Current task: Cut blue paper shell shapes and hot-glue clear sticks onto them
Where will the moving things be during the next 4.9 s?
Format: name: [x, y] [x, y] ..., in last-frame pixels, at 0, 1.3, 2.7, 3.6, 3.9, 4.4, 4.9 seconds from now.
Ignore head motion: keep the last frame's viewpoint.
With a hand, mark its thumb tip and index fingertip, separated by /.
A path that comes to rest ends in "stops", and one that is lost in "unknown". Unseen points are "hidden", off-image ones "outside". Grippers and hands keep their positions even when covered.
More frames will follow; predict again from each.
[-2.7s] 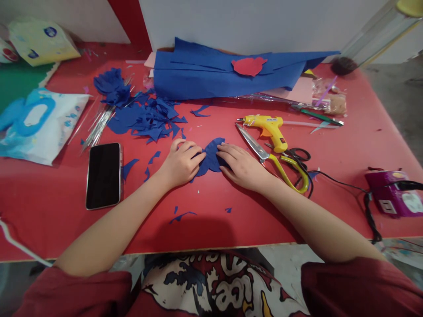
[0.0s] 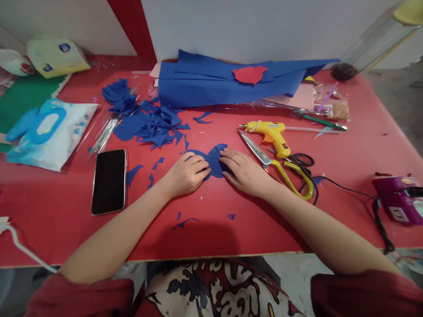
joined pair of blue paper shells: [213, 162] [213, 161] [213, 162] [211, 164] [210, 167] [209, 171] [208, 173]
left hand: [207, 173]/[211, 172] [205, 171]/[210, 163] [204, 170]/[209, 156] [197, 159]/[193, 144] [197, 159]/[191, 153] [201, 162]/[195, 156] [190, 154]/[192, 153]
right hand: [224, 172]/[216, 162] [223, 171]/[217, 161] [224, 172]/[217, 161] [224, 170]/[220, 152] [224, 172]/[221, 152] [235, 160]/[233, 142] [241, 157]/[237, 141]

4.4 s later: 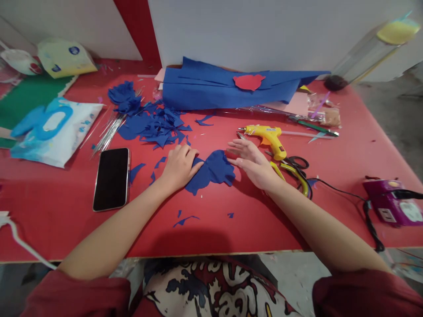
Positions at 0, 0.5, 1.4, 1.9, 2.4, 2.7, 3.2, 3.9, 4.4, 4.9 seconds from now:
joined pair of blue paper shells: [210, 171] [208, 173] [208, 173] [209, 175] [209, 174] [207, 174] [205, 131] [201, 96] [213, 93] [218, 108]
left hand: [201, 162]/[196, 156] [191, 154]/[193, 153] [198, 173]/[192, 157] [200, 179]/[192, 165] [200, 171]/[195, 157] [181, 148]/[185, 145] [172, 141]/[174, 136] [186, 150]/[191, 142] [216, 145]/[218, 129] [200, 131]/[193, 118]
right hand: [234, 160]/[233, 143] [240, 157]/[237, 143] [220, 179]/[218, 157] [229, 164]/[234, 147] [229, 169]/[219, 165] [232, 166]/[220, 170] [218, 122]/[211, 124] [215, 88]/[210, 84] [225, 86]/[220, 82] [227, 107]/[222, 101]

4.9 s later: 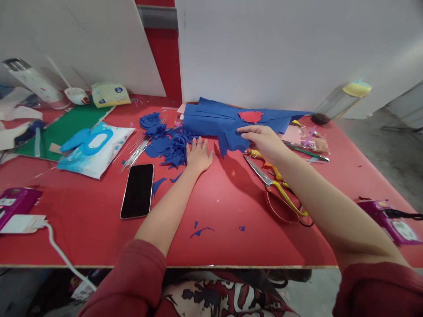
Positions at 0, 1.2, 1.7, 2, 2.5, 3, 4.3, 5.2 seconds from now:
joined pair of blue paper shells: [231, 137] [218, 150] stops
overlapping blue paper shell cutouts: [155, 149] [155, 149] [152, 150] [156, 149] [201, 118] [233, 178] [222, 180] [214, 179]
blue paper shell cutout: hidden hidden hidden hidden [203, 118] [234, 178] [228, 179] [242, 175]
blue paper shell cutout: hidden hidden hidden hidden [202, 119] [233, 180] [227, 181] [239, 175]
left hand: [213, 152]/[207, 141] [225, 171]/[224, 173] [225, 173]/[224, 174] [224, 171]/[224, 174] [221, 166]/[226, 165] [233, 166]/[229, 169] [220, 181]/[224, 179] [205, 175]/[215, 170]
right hand: [239, 137]/[236, 132] [220, 135]/[221, 128] [150, 154]/[156, 146] [156, 143]/[152, 144] [209, 109]/[210, 109] [240, 166]/[242, 165] [229, 190]/[224, 187] [251, 166]/[248, 173]

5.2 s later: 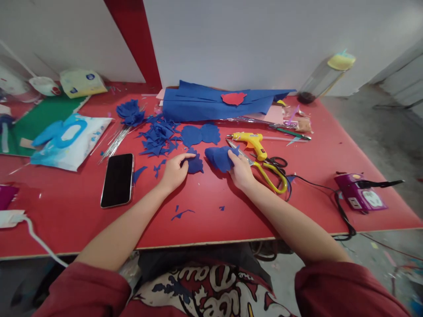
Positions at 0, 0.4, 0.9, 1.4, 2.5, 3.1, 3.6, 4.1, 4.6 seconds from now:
overlapping blue paper shell cutouts: [194, 164] [194, 164] [193, 164] [188, 162] [186, 169] [182, 161] [180, 164] stops
blue paper shell cutout: [221, 158] [217, 155] [214, 159] [222, 155] [213, 155] stops
blue paper shell cutout: [217, 158] [216, 154] [208, 159] [212, 154] [217, 171] [214, 176] [214, 178] [218, 180] [214, 179]
left hand: [185, 161]/[196, 156] [187, 159]/[195, 155] [196, 165]/[199, 155] [193, 166]/[191, 152] [173, 162]/[184, 166] [203, 177]/[204, 166] [210, 184]/[211, 174] [213, 188]/[216, 180] [215, 188]/[218, 178]
right hand: [228, 149]/[227, 156] [219, 163]/[215, 161] [218, 158]/[214, 166] [224, 155]/[220, 157] [224, 170]/[209, 172] [220, 168]/[211, 166] [214, 173]/[210, 165] [215, 168]/[212, 163] [211, 136]/[210, 133]

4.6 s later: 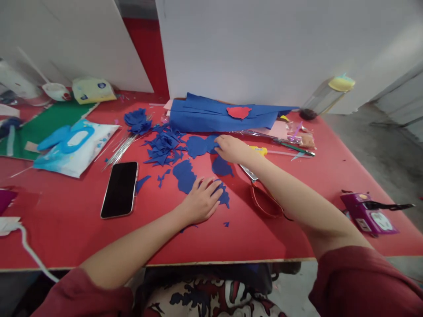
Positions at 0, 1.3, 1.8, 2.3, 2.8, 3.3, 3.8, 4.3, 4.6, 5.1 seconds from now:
thin clear stick: hidden hidden [189, 126] [206, 125] [195, 186] [180, 179] [188, 178] [187, 177] [187, 179] [190, 183]
large scissors with yellow and red handles: [256, 180] [256, 180] [256, 180] [256, 180] [256, 180] [256, 180] [260, 179] [267, 191] [265, 196] [260, 198]
left hand: [220, 202]/[222, 191] [217, 203]/[220, 193] [217, 201]/[220, 193] [216, 199]/[219, 189] [205, 190]/[217, 181] [176, 184]/[191, 169] [176, 186]/[191, 173] [178, 184]/[190, 172] [180, 184]/[190, 174] [181, 191]/[190, 179]
right hand: [216, 148]/[215, 145] [204, 134]/[201, 133] [201, 126]/[199, 126] [233, 125]/[227, 127] [232, 189]/[223, 189] [223, 190]/[222, 180] [267, 193]/[262, 183] [275, 211]/[270, 205] [259, 217]/[270, 215] [261, 202]/[265, 224]

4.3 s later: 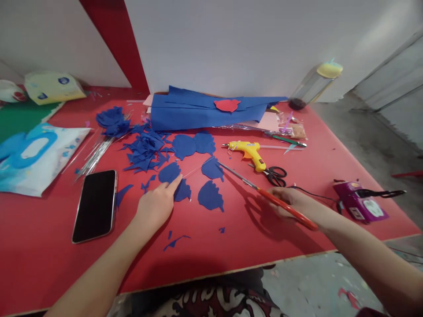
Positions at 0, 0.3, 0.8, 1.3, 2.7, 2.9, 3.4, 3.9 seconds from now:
thin clear stick: [175, 182] [175, 184] [179, 188] [178, 190] [170, 185] [168, 185] [166, 185] [172, 187]
large scissors with yellow and red handles: [263, 192] [262, 200] [257, 202] [260, 196] [263, 188] [261, 189] [243, 172] [227, 157]
left hand: [165, 192]/[179, 176] [167, 192]/[178, 178] [169, 199]/[179, 183] [170, 203]/[179, 185] [168, 190]/[172, 185] [162, 190]/[165, 186] [165, 189]/[165, 186] [169, 192]/[170, 189]
right hand: [272, 213]/[267, 206] [257, 223]/[268, 218] [257, 206]/[263, 227] [253, 205]/[270, 218] [252, 203]/[263, 215] [252, 202]/[263, 217] unknown

